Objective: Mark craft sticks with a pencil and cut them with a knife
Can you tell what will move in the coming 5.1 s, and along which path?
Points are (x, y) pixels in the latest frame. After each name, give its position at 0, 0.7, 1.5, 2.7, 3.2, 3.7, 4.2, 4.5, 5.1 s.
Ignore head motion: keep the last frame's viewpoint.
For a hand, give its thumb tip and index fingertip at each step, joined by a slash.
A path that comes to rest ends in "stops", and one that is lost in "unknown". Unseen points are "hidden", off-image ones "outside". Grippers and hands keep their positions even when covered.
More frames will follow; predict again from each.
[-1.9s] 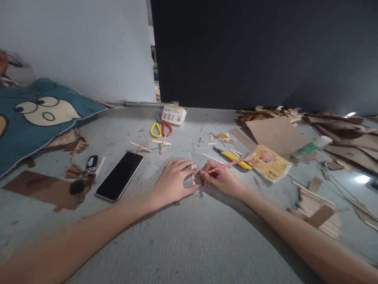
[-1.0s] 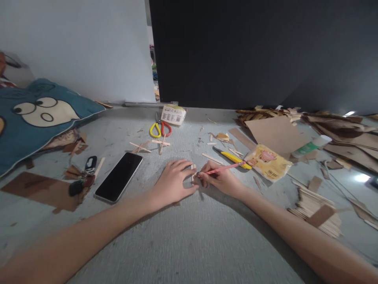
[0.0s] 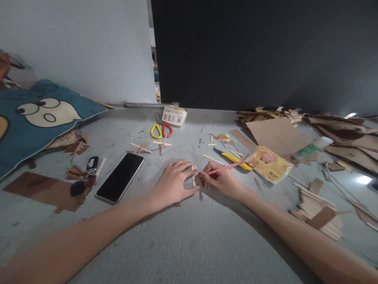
pink pencil: (223, 168) (230, 166) (212, 180) (210, 186) (210, 186) (209, 185) (210, 184) (235, 169) (229, 186)
right hand: (200, 174)/(206, 179) (210, 165)/(213, 170) (207, 170)/(209, 173) (200, 182)/(202, 179) (202, 185)/(201, 180) (202, 184)/(200, 179) (201, 184)/(201, 177) (213, 166)/(203, 168) (207, 178)/(195, 183)

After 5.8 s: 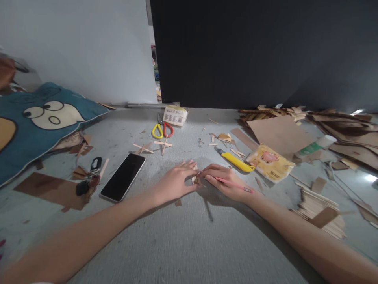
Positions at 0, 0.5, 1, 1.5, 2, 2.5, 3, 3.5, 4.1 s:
pink pencil: (229, 184) (226, 165) stops
right hand: (208, 177)/(200, 184) (207, 167)/(207, 174) (202, 171)/(207, 175) stops

